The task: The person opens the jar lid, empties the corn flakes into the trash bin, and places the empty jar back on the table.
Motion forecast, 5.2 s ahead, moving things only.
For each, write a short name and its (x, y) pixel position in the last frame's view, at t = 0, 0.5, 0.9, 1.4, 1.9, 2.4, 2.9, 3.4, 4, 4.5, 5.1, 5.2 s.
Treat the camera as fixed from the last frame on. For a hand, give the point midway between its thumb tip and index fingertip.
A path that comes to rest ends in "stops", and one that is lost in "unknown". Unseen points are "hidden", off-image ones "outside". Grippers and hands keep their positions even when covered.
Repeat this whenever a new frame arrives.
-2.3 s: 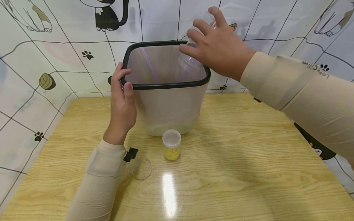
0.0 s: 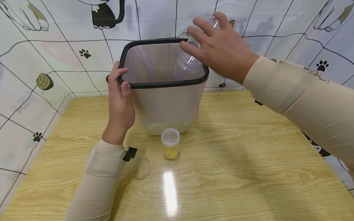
wide clear plastic jar: (197, 44) (200, 45) (204, 50) (209, 53) (224, 71) (224, 95) (219, 110) (215, 119) (212, 124) (208, 131) (205, 136) (205, 136)
right hand: (202, 45) (200, 42) (204, 44) (212, 50) (224, 70) (225, 93) (221, 108) (214, 116) (209, 124) (207, 131) (204, 136) (204, 136)

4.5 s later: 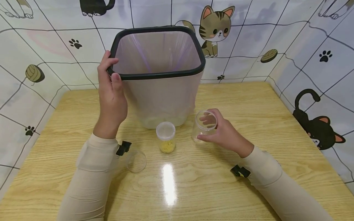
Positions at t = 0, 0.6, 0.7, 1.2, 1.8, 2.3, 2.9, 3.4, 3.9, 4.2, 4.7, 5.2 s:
wide clear plastic jar: (204, 127) (201, 132) (201, 132) (202, 132) (205, 134) (206, 139) (207, 142) (211, 140) stops
narrow clear corn flakes jar: (166, 141) (166, 141) (166, 141) (166, 141) (166, 141) (166, 141) (169, 141) (168, 142) (170, 141) (173, 144) (181, 152) (187, 158)
translucent white jar lid: (165, 130) (165, 130) (165, 130) (165, 130) (165, 130) (165, 130) (167, 130) (165, 132) (164, 131) (164, 134) (169, 141) (173, 147)
left hand: (119, 68) (119, 68) (119, 68) (117, 59) (120, 83) (171, 120) (178, 132) (177, 134) (177, 131) (179, 135) (185, 143) (192, 151)
right hand: (203, 125) (201, 131) (201, 131) (200, 131) (200, 132) (197, 136) (198, 136) (200, 132) (203, 132) (203, 140) (197, 159) (192, 157)

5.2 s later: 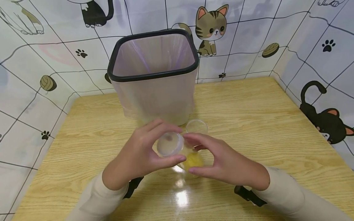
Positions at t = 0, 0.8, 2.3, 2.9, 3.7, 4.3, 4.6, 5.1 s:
left hand: (186, 147) (186, 143) (184, 141) (182, 139) (180, 141) (180, 141) (179, 141) (182, 139)

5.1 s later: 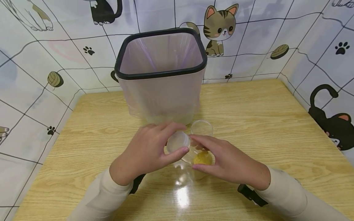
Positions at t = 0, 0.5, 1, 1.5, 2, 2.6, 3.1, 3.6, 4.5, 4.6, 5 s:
translucent white jar lid: (178, 142) (179, 142) (179, 141) (178, 141) (177, 142) (176, 142) (176, 142) (171, 138) (166, 125) (168, 128) (169, 141)
left hand: (188, 140) (188, 141) (186, 142) (185, 142) (185, 141) (185, 141) (184, 142) (180, 136) (173, 125) (174, 128) (174, 143)

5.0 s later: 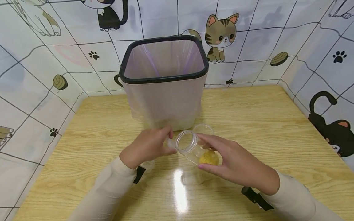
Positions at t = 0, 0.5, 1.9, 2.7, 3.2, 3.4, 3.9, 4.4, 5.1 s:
narrow clear corn flakes jar: (198, 151) (198, 151) (197, 152) (197, 151) (198, 150) (198, 150) (199, 149) (202, 145) (215, 132)
translucent white jar lid: (171, 144) (172, 149) (170, 152) stops
left hand: (175, 146) (174, 151) (172, 152) (173, 151) (166, 125) (157, 114) (129, 77) (133, 79) (134, 82)
right hand: (199, 151) (198, 152) (198, 152) (198, 152) (199, 152) (199, 152) (200, 151) (203, 146) (213, 131)

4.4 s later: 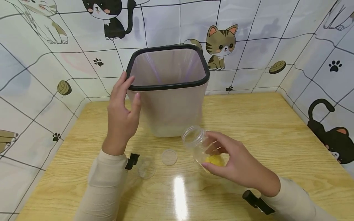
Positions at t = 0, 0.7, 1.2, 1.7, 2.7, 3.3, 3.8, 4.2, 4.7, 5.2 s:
narrow clear corn flakes jar: (204, 150) (216, 137) (219, 135) (220, 135) (225, 88) (214, 63) (204, 56) (190, 50) (175, 55) (175, 58)
left hand: (137, 85) (138, 88) (137, 88) (139, 89) (139, 89) (138, 90) (139, 91) (137, 91) stops
right hand: (205, 151) (215, 135) (216, 132) (217, 132) (224, 82) (210, 59) (201, 56) (188, 51) (174, 52) (172, 58)

